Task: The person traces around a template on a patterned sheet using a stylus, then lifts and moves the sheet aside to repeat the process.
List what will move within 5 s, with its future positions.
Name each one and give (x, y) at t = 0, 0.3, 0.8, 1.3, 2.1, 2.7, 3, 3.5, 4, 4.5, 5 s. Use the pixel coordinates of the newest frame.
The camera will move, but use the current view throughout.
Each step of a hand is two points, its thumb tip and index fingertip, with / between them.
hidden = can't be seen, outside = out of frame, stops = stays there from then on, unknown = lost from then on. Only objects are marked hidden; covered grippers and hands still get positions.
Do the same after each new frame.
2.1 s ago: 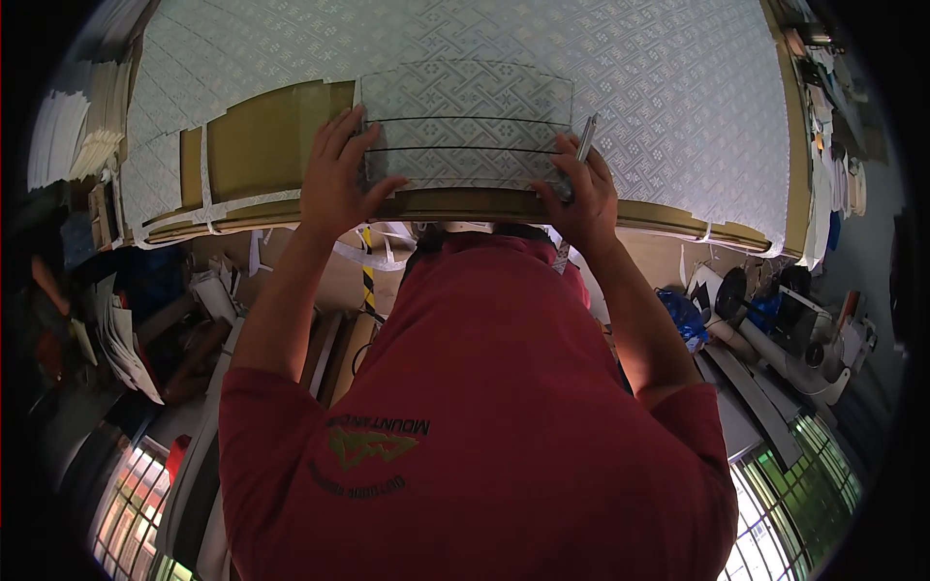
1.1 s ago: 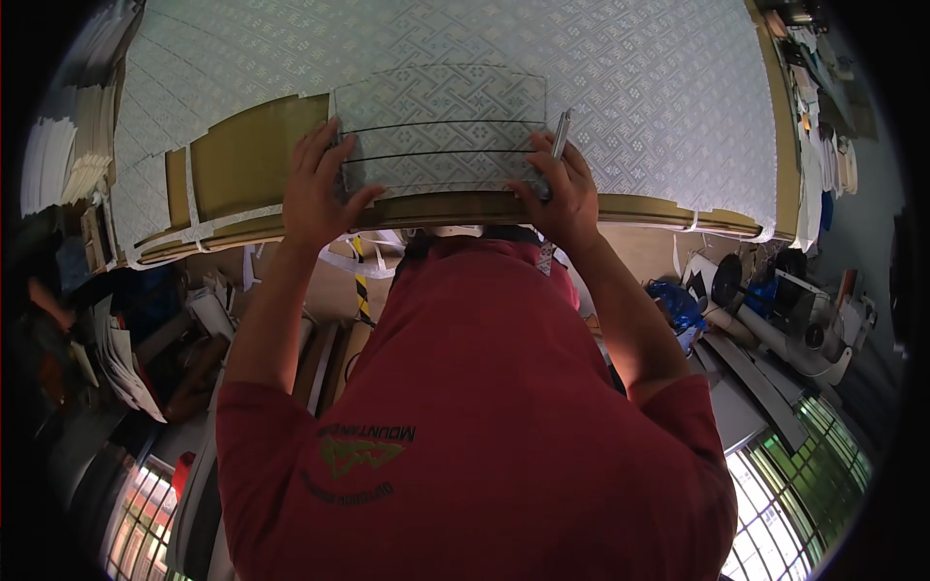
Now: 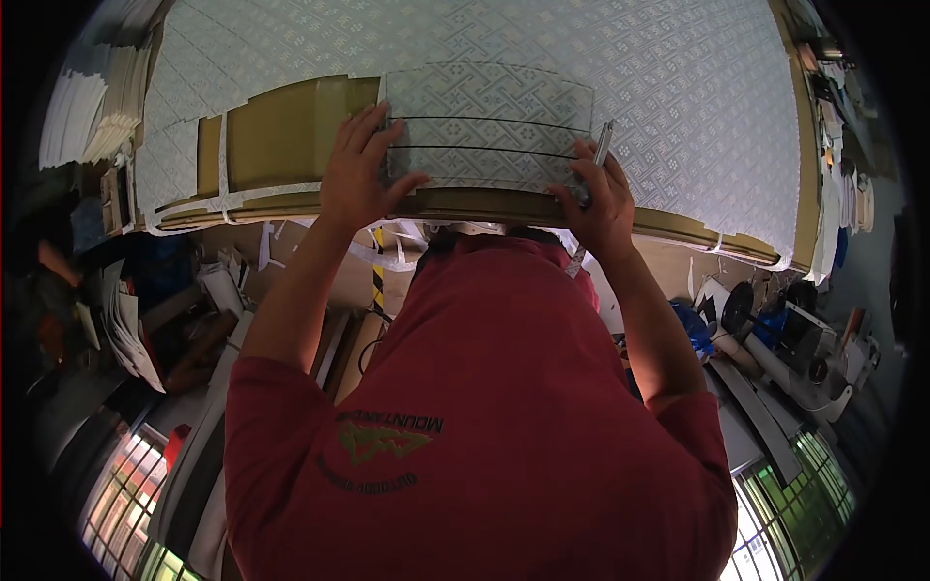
gray-handled metal stylus: (599, 154) (599, 155) (601, 155) (600, 155) (599, 153) (601, 155) (602, 155) (601, 155) (606, 155) (634, 210) (629, 191)
right hand: (555, 186)/(574, 167) (556, 186)/(574, 166) (558, 185)/(573, 165) (556, 184)/(574, 166) (555, 185)/(575, 166) (556, 185)/(575, 167) (557, 185)/(578, 165) (555, 186)/(577, 167) (566, 184)/(587, 171) (617, 213)/(620, 197) (619, 199)/(620, 189)

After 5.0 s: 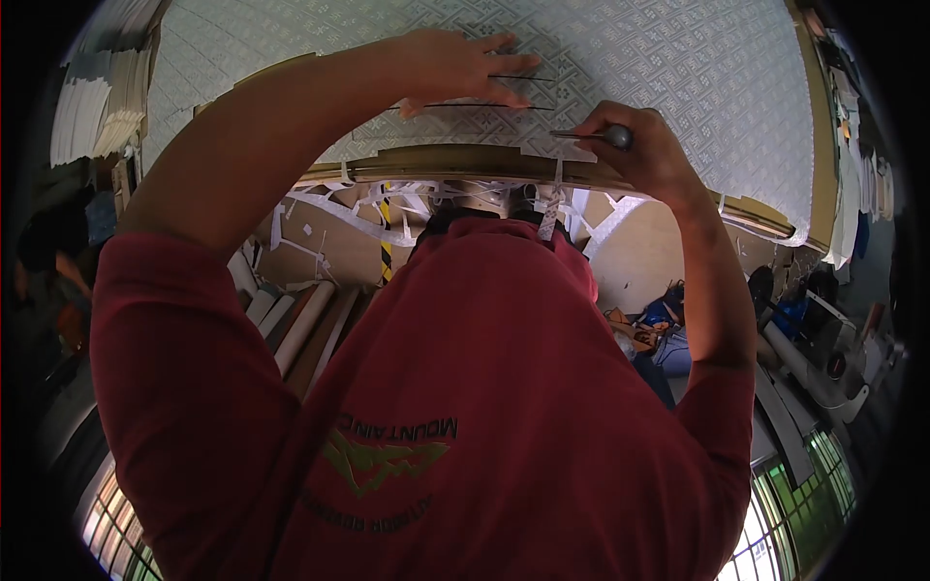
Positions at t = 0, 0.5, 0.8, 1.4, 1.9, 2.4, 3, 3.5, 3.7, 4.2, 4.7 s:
gray-handled metal stylus: (596, 135) (586, 136) (586, 139) (367, 152) (574, 178) (575, 158) (576, 116) (580, 63) (591, 63) (594, 28) (572, 27)
left hand: (411, 105)/(520, 104) (412, 100)/(520, 105) (451, 93)/(521, 103) (417, 102)/(516, 106) (411, 101)/(523, 105) (406, 93)/(521, 108) (413, 92)/(519, 107) (432, 90)/(525, 109) (448, 98)/(519, 109) (468, 91)/(519, 103) (469, 87)/(522, 104)
right hand: (586, 145)/(584, 133) (580, 145)/(576, 133) (573, 146)/(573, 137) (369, 156)/(360, 146) (562, 171)/(569, 166) (569, 149)/(576, 151) (565, 107)/(575, 108) (567, 57)/(577, 56) (575, 59)/(583, 57) (581, 35)/(581, 28) (563, 34)/(560, 28)

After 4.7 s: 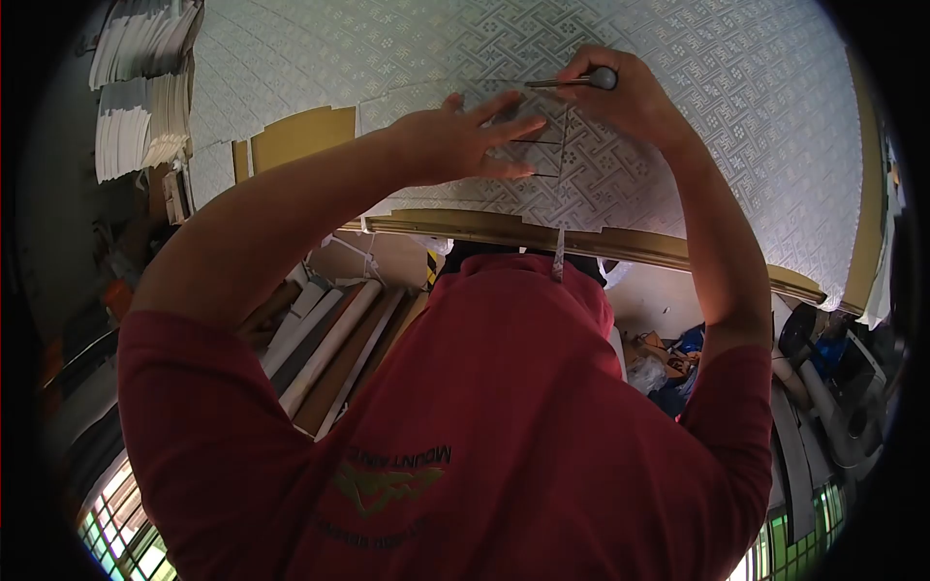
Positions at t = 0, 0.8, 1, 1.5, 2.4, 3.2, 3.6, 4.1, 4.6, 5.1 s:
gray-handled metal stylus: (578, 81) (545, 102) (540, 112) (564, 93) (424, 66) (375, 55) (375, 58) (384, 60) (388, 71) (366, 84)
left hand: (472, 150)/(527, 168) (489, 169)/(529, 166) (485, 164)/(523, 166) (481, 166)/(525, 171) (508, 190)/(541, 160) (524, 180)/(553, 138) (529, 186)/(557, 142) (527, 178)/(555, 130) (524, 180)/(554, 131) (529, 186)/(550, 135)
right hand: (568, 91)/(566, 83) (532, 98)/(545, 92) (527, 104)/(541, 99) (555, 90)/(561, 80) (421, 76)/(418, 66) (384, 65)/(377, 64) (384, 70)/(378, 67) (381, 71)/(381, 65) (384, 81)/(382, 73) (361, 94)/(360, 86)

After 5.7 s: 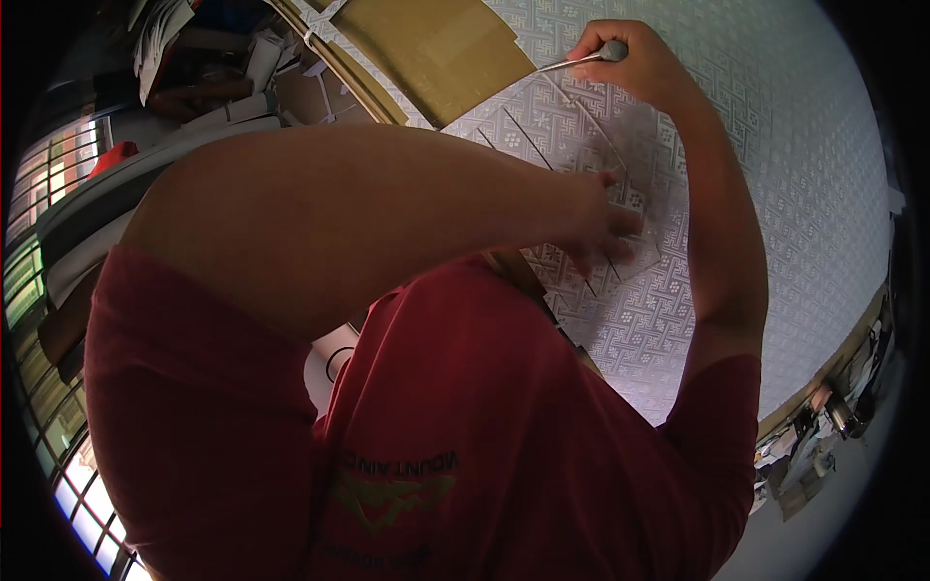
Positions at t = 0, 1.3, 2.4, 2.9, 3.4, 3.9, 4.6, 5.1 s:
clear template with two black lines: (555, 186) (558, 210) (635, 289) (634, 300) (632, 280) (621, 288) (638, 329) (647, 377)
gray-handled metal stylus: (587, 58) (695, 264) (687, 312) (680, 302) (658, 311) (597, 363) (615, 445) (654, 434)
cut piece of white patterned sheet: hidden (545, 212) (562, 212) (559, 192) outside hidden hidden hidden
left hand: (582, 277)/(622, 262) (512, 143)/(535, 104) (528, 157)/(529, 103) (513, 115)/(481, 107) outside (523, 209)/(550, 193) (587, 308)/(630, 278) (592, 348)/(631, 325)
right hand: (576, 73)/(576, 62) (682, 262)/(687, 256) (664, 307)/(679, 301) (657, 300)/(674, 287) (633, 304)/(654, 293) (569, 351)/(590, 346) (601, 431)/(612, 434) (627, 422)/(645, 429)

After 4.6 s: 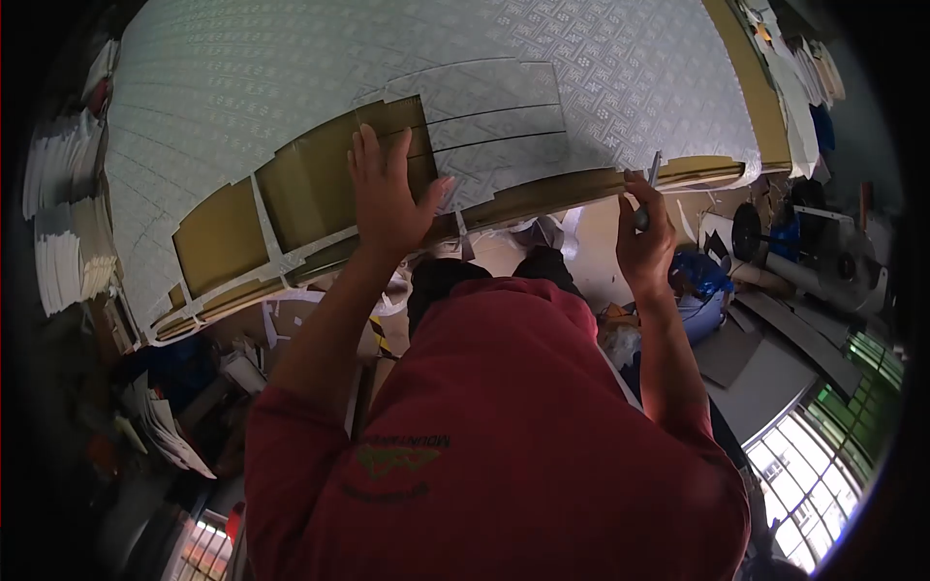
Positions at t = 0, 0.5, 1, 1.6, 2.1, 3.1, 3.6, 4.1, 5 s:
clear template with two black lines: (482, 128) (561, 125) (537, 125) stops
gray-handled metal stylus: (648, 184) (662, 132) (650, 132) (648, 127) (635, 123) stops
left hand: (447, 180)/(410, 131) (507, 184)/(475, 135) (489, 187)/(459, 140) (488, 177)/(459, 129) stops
right hand: (624, 198)/(628, 183) (637, 164)/(648, 141) (616, 160)/(629, 136) (616, 160)/(627, 134) stops

